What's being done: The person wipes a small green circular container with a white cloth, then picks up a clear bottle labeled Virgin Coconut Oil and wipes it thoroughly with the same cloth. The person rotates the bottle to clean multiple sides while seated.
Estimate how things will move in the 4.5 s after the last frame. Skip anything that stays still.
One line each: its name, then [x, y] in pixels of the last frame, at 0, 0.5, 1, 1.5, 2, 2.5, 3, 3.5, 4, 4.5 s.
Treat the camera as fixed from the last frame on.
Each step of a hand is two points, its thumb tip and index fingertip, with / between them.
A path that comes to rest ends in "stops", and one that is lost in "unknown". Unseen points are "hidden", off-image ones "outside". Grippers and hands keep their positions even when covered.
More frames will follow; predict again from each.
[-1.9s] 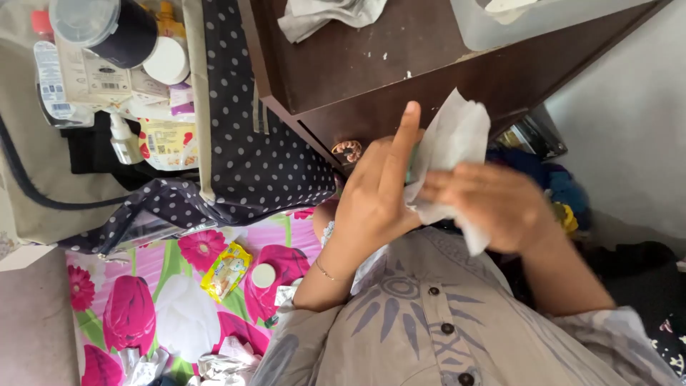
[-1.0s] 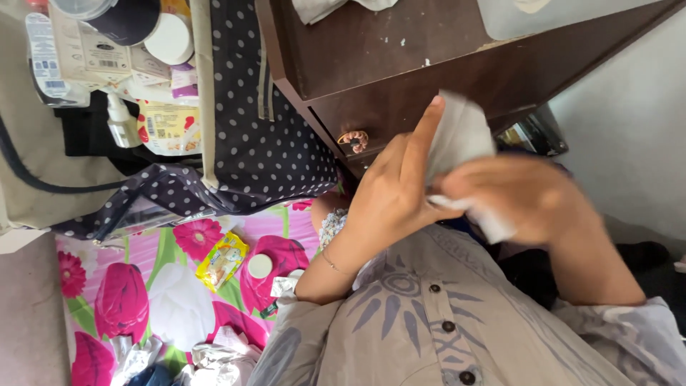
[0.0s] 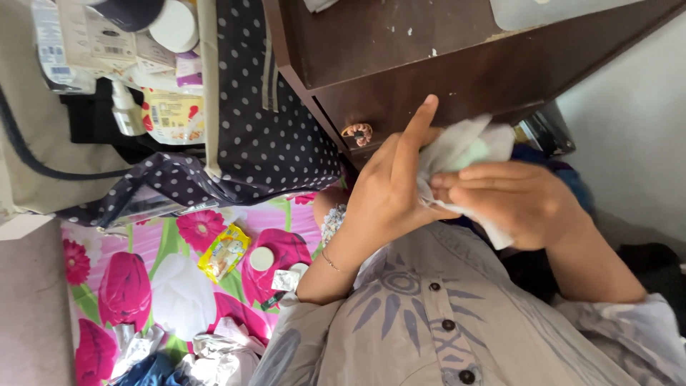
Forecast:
small green circular container: [467, 153] [448, 156] [464, 163] [470, 137] [467, 131] [473, 152] [477, 149] [446, 156] [452, 163] [413, 144]
white wiping cloth: [463, 159] [539, 99] [518, 149] [461, 153] [501, 150] [512, 160] [513, 162] [481, 175] [504, 155] [538, 117]
left hand: [474, 203]/[425, 107] [467, 172]/[418, 106] [474, 198]/[464, 126] [407, 148]/[446, 130] [476, 197]/[454, 119] [463, 173]/[451, 149] [430, 145]/[442, 163] [415, 135]/[432, 140] [419, 157]/[422, 148] [389, 147]/[401, 143]
right hand: [461, 213]/[449, 195] [599, 96]/[605, 42] [491, 154]/[476, 128] [492, 137]/[490, 105] [492, 146]/[496, 117] [503, 160]/[507, 128] [515, 149]/[523, 119] [474, 167]/[486, 156] [486, 154]/[497, 122] [570, 129]/[590, 95]

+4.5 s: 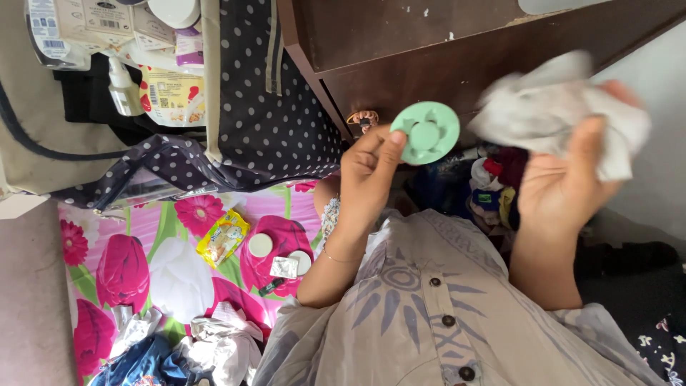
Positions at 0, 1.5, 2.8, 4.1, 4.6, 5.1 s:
small green circular container: [424, 133] [424, 147] [437, 103] [439, 100] [444, 101] [439, 109]
white wiping cloth: [557, 110] [523, 110] [444, 179] [467, 127] [482, 110] [480, 120]
left hand: [400, 136]/[412, 131] [399, 140]/[409, 151] [412, 113]/[423, 115] [425, 128]/[429, 135] [425, 126]/[432, 132] [419, 126]/[426, 127]
right hand: [591, 124]/[614, 88] [575, 114]/[591, 80] [438, 214]/[434, 194] [462, 158]/[449, 130] [473, 161]/[466, 117] [478, 164]/[469, 128]

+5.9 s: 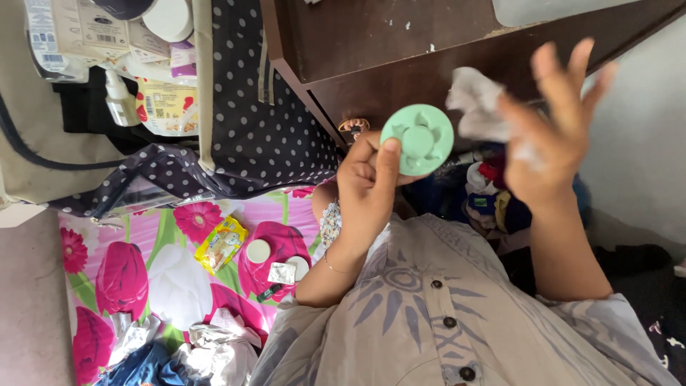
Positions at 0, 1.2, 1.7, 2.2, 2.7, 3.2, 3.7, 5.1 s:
small green circular container: [417, 139] [428, 150] [449, 164] [444, 169] [453, 185] [456, 188] [455, 205] [426, 140]
white wiping cloth: [480, 107] [469, 141] [480, 140] [465, 142] [480, 171] [460, 150] [444, 151] [469, 135]
left hand: [393, 146]/[402, 151] [411, 145]/[416, 158] [431, 146]/[437, 170] [430, 146]/[432, 167] [446, 162]/[446, 185] [443, 162]/[430, 189] [452, 175]/[454, 198] [417, 152]/[427, 133]
right hand: [520, 126]/[492, 95] [488, 166]/[496, 173] [492, 174]/[499, 149] [481, 164]/[475, 165] [493, 181]/[499, 176] [495, 159]/[484, 160] [467, 150]/[458, 148] [511, 155]/[499, 131]

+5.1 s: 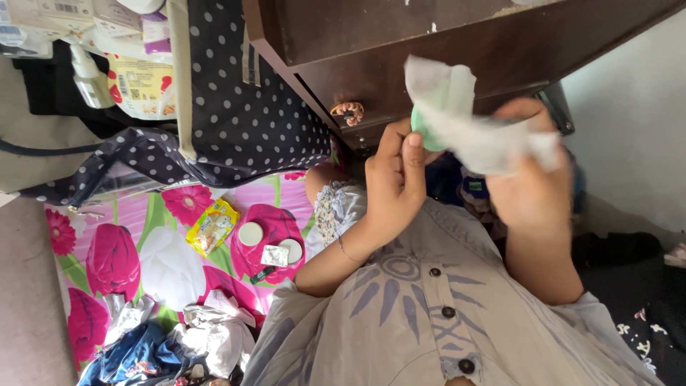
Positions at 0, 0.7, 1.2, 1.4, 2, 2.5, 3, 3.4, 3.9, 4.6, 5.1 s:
small green circular container: [426, 129] [411, 104] [426, 111] [423, 115] [417, 139] [397, 137] [376, 134] [397, 140] [410, 141] [407, 126] [422, 125]
white wiping cloth: [472, 123] [440, 120] [568, 126] [466, 120] [443, 107] [435, 103] [488, 141] [479, 133] [566, 130] [422, 153] [410, 166]
left hand: [415, 142]/[426, 120] [398, 133]/[416, 122] [387, 132]/[409, 120] [390, 136]/[412, 128] [409, 157]/[414, 152] [400, 156]/[402, 157] [344, 153]/[362, 143] [367, 161]/[380, 151] [380, 159]/[392, 151] [383, 154]/[398, 147] [383, 156]/[399, 151]
right hand: [517, 147]/[504, 119] [431, 165]/[454, 137] [571, 168]/[621, 170] [443, 158]/[460, 137] [435, 149]/[441, 143] [422, 161]/[412, 124] [525, 114]/[521, 113] [493, 145]/[498, 105] [555, 152]/[608, 130] [444, 158]/[432, 151] [417, 185]/[402, 163]

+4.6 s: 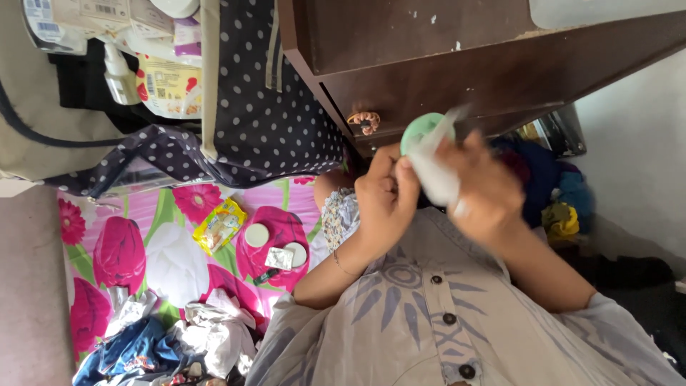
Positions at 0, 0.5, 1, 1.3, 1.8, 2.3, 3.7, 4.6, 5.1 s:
small green circular container: [424, 136] [439, 136] [440, 138] [414, 158] [402, 144] [406, 133] [455, 137] [389, 159] [389, 162]
white wiping cloth: [436, 163] [426, 175] [407, 170] [445, 149] [481, 140] [411, 175] [500, 120] [522, 141] [416, 171]
left hand: [399, 162]/[413, 156] [398, 164]/[414, 160] [405, 174]/[404, 180] [384, 171]/[400, 172] [364, 157]/[387, 144] [373, 154]/[395, 143] [394, 177]/[391, 157] [357, 139]/[409, 133] [364, 146]/[410, 138]
right hand: [457, 169]/[446, 162] [431, 194]/[417, 171] [426, 208]/[404, 171] [450, 156]/[438, 144] [467, 149]/[474, 148] [414, 186]/[401, 174] [489, 126]/[492, 104] [509, 152]/[542, 146] [404, 169]/[429, 164]

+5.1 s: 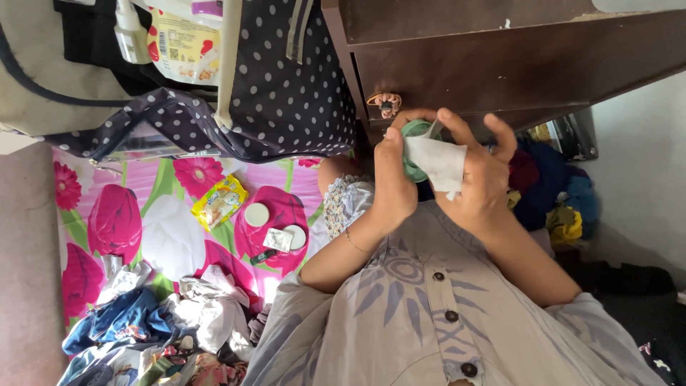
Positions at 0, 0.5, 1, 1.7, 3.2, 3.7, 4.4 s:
small green circular container: [415, 148] [416, 146] [415, 143] [425, 143] [426, 149] [430, 170] hidden
white wiping cloth: [439, 161] [441, 170] [438, 158] [478, 146] [445, 160] [453, 171] [461, 176]
left hand: [392, 129]/[440, 125] [381, 132]/[441, 113] [385, 131]/[442, 103] [390, 123]/[445, 112] [415, 116]/[461, 119] [433, 118]/[463, 117] [459, 99]/[491, 130]
right hand: [427, 157]/[455, 154] [434, 155]/[441, 161] [446, 139]/[444, 143] [452, 144]/[497, 128] [448, 148]/[444, 152] [437, 168]/[456, 164] [460, 150]/[463, 158]

